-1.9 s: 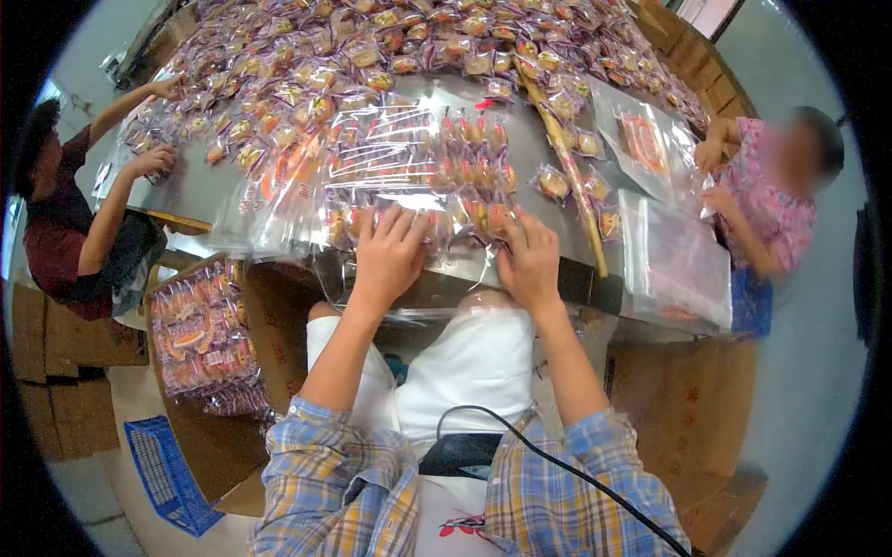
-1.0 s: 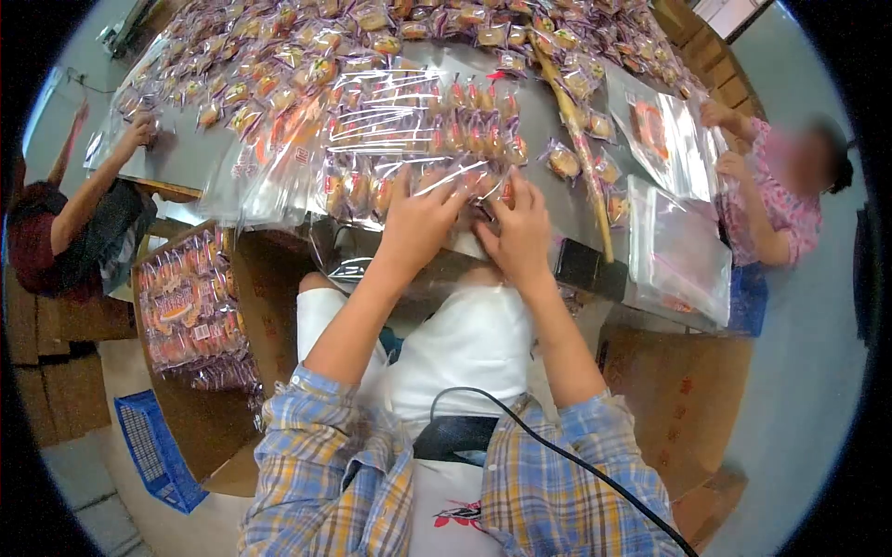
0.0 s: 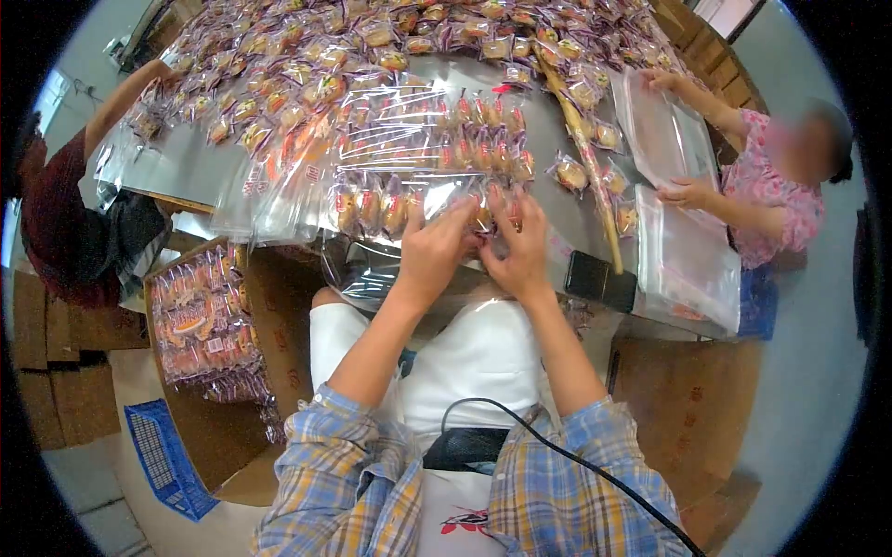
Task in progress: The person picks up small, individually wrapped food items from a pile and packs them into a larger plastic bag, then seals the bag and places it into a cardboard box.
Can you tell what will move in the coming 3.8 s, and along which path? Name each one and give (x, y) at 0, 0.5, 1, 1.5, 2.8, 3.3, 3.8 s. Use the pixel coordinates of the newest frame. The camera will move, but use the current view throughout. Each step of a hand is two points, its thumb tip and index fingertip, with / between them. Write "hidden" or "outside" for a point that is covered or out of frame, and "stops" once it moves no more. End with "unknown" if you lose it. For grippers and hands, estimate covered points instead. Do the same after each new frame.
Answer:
left hand: (467, 236)/(471, 206) (442, 229)/(449, 199) (464, 242)/(458, 215) (477, 222)/(488, 197) (431, 226)/(412, 213) (440, 227)/(415, 207) (438, 225)/(428, 205)
right hand: (484, 239)/(489, 199) (474, 232)/(476, 209) (480, 239)/(482, 194) (515, 233)/(510, 192) (552, 198)/(556, 180) (539, 183)/(557, 154) (541, 183)/(565, 160)

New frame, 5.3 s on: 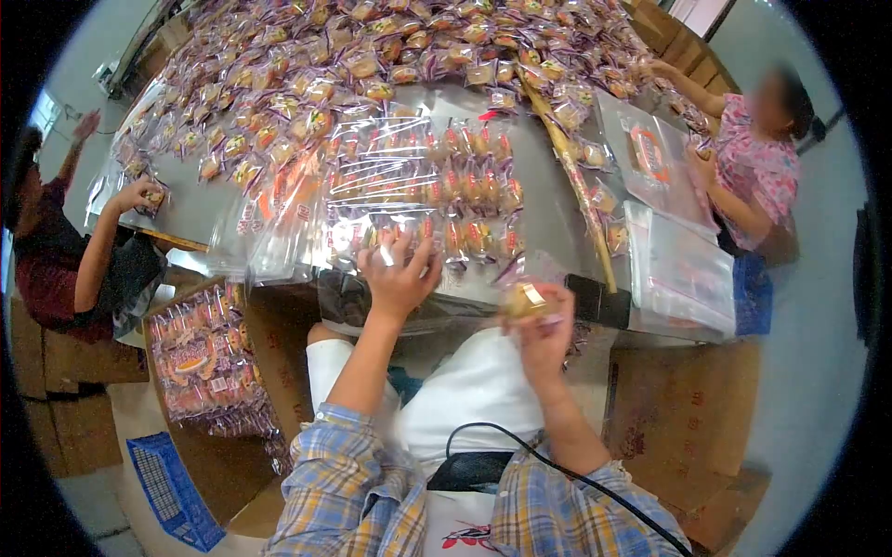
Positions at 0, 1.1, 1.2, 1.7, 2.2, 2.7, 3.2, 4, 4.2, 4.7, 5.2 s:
small cake in purple-edged wrapper: (527, 301) (490, 267) (473, 272) (456, 279) (440, 274) (449, 268) (461, 243) (464, 237) (467, 238) hidden hidden
left hand: (434, 257)/(428, 239) (434, 257)/(425, 243) (435, 257)/(426, 242) (433, 261)/(427, 229) (420, 256)/(423, 227) (423, 252)/(419, 222) (426, 254)/(413, 237) (449, 250)/(447, 220) (447, 247)/(449, 221) (483, 268)/(483, 225) (489, 247)/(498, 223)
right hand: (522, 318)/(538, 288) (479, 278)/(493, 252) (460, 290)/(480, 259) (462, 301)/(467, 269) (459, 293)/(434, 269) (468, 278)/(453, 264) (466, 262)/(453, 239) (479, 249)/(471, 222) (476, 252)/(473, 222) (526, 268)/(540, 239) (519, 257)/(532, 236)

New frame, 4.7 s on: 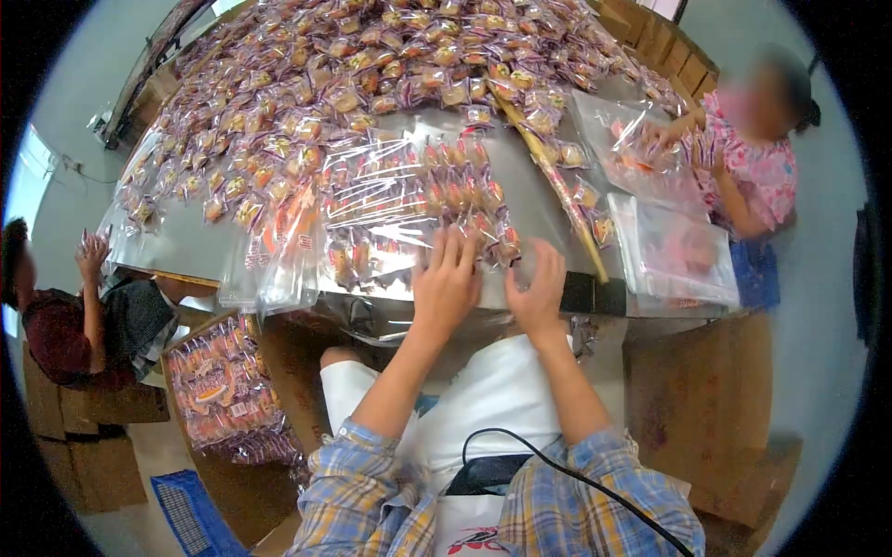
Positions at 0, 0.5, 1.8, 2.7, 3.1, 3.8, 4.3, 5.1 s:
small cake in purple-edged wrapper: hidden hidden hidden (342, 141) (400, 105) (488, 289) (431, 272) (438, 247)
left hand: (474, 273)/(468, 233) (478, 254)/(483, 230) (371, 376)/(333, 346) (365, 353)/(338, 345) (359, 350)/(336, 344) (432, 309)/(434, 286) (417, 279)/(408, 259) (409, 253)/(399, 239)
right hand: (514, 268)/(523, 239) (508, 260)/(517, 238) (412, 229)/(410, 208) (347, 144)/(351, 135) (426, 94)/(421, 97) (485, 301)/(493, 270) (429, 289)/(438, 261) (437, 269)/(436, 229)

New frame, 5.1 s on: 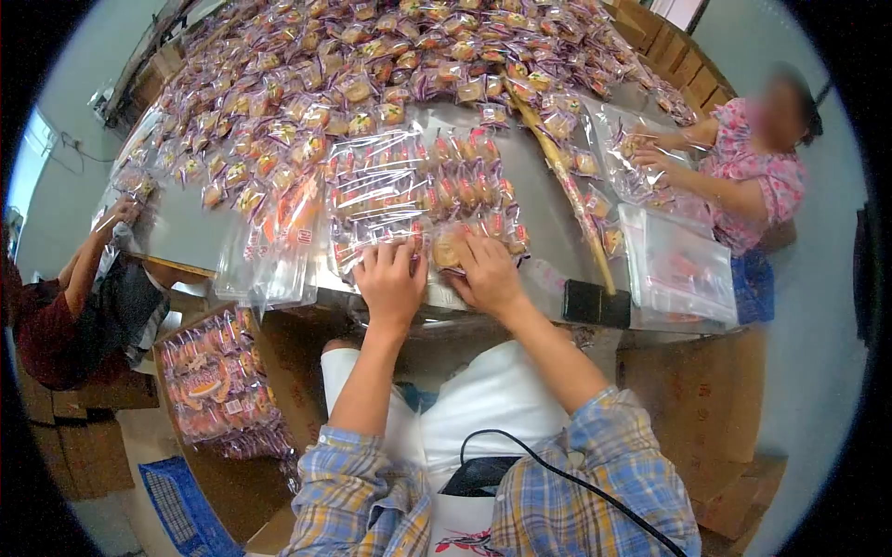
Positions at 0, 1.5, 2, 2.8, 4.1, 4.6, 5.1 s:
left hand: (420, 255)/(411, 240) (432, 254)/(416, 236) (448, 251)/(451, 222) (442, 311)/(446, 284) (377, 358)/(360, 340) (441, 320)/(446, 296) (473, 254)/(478, 223)
right hand: (447, 273)/(450, 232) (448, 261)/(441, 227) (474, 252)/(469, 227) (518, 255)/(532, 228) (509, 283)/(509, 275) (484, 323)/(487, 291) (489, 324)/(487, 297)

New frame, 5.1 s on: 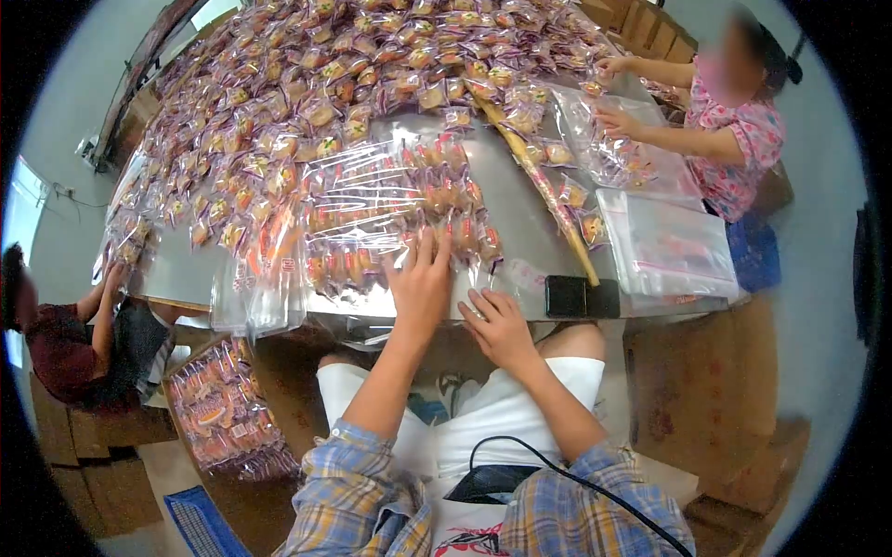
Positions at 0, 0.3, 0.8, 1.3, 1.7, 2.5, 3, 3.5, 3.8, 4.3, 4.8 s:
large clear plastic bag of wrapped cakes: (399, 216) (396, 215) (400, 213) (400, 211) (399, 213) (401, 214) (402, 219) (409, 225) (405, 223) (418, 228) (421, 234)
left hand: (443, 262)/(443, 232) (462, 263)/(456, 226) (484, 284)/(490, 255) (444, 283)/(435, 282) (448, 286)/(437, 284) (422, 330)/(418, 309) (358, 363)/(363, 353) (330, 383)/(328, 368) (500, 299)/(499, 282) (515, 296)/(508, 262) (505, 288)/(507, 267)
right hand: (469, 330)/(463, 304) (474, 333)/(467, 305) (481, 328)/(483, 318) (480, 317)/(484, 310) (486, 315)/(479, 312) (607, 414)/(603, 409) (499, 330)/(493, 310) (519, 329)/(509, 318) (519, 332)/(509, 322) (521, 350)/(514, 341) (506, 359)/(501, 350)

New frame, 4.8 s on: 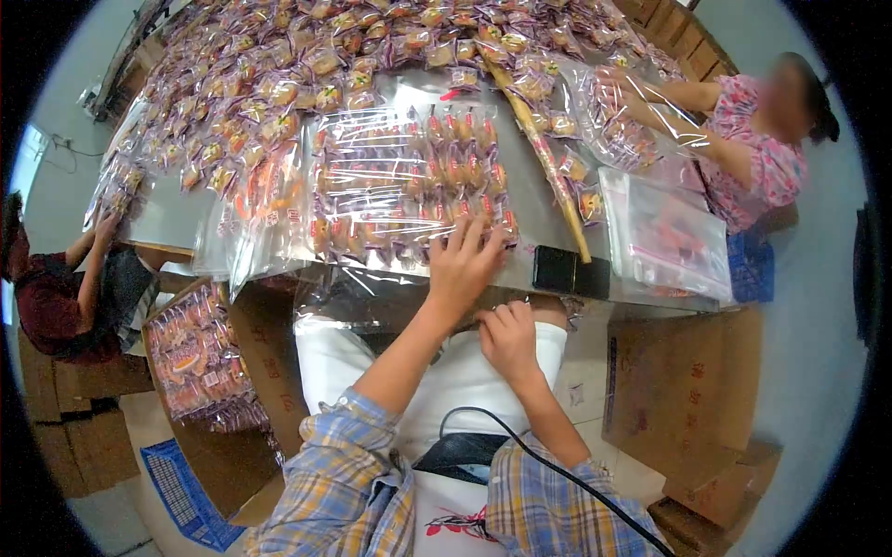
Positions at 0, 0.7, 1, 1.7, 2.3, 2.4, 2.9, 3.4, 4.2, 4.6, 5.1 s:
large clear plastic bag of wrapped cakes: (411, 187) (401, 186) (396, 187) (398, 181) (394, 172) (393, 175) (400, 184) (404, 226) (408, 189) (424, 167) (419, 166)
left hand: (492, 251)/(497, 229) (392, 266)/(405, 239) (389, 248)/(394, 215) (373, 247)/(393, 215) (375, 247)/(388, 210) (371, 280)/(382, 249) (315, 313)/(325, 296) (323, 333)/(327, 327) (351, 293)/(357, 283) (379, 294)/(392, 288) (365, 300)/(373, 294)
right hand: (486, 326)/(482, 316) (501, 313)/(499, 294) (500, 318)/(501, 303) (430, 253)/(421, 216) (423, 254)/(421, 207) (445, 312)/(432, 260) (524, 297)/(516, 290) (526, 315)/(526, 301) (364, 266)/(375, 259) (357, 264)/(376, 260) (345, 254)/(367, 252)

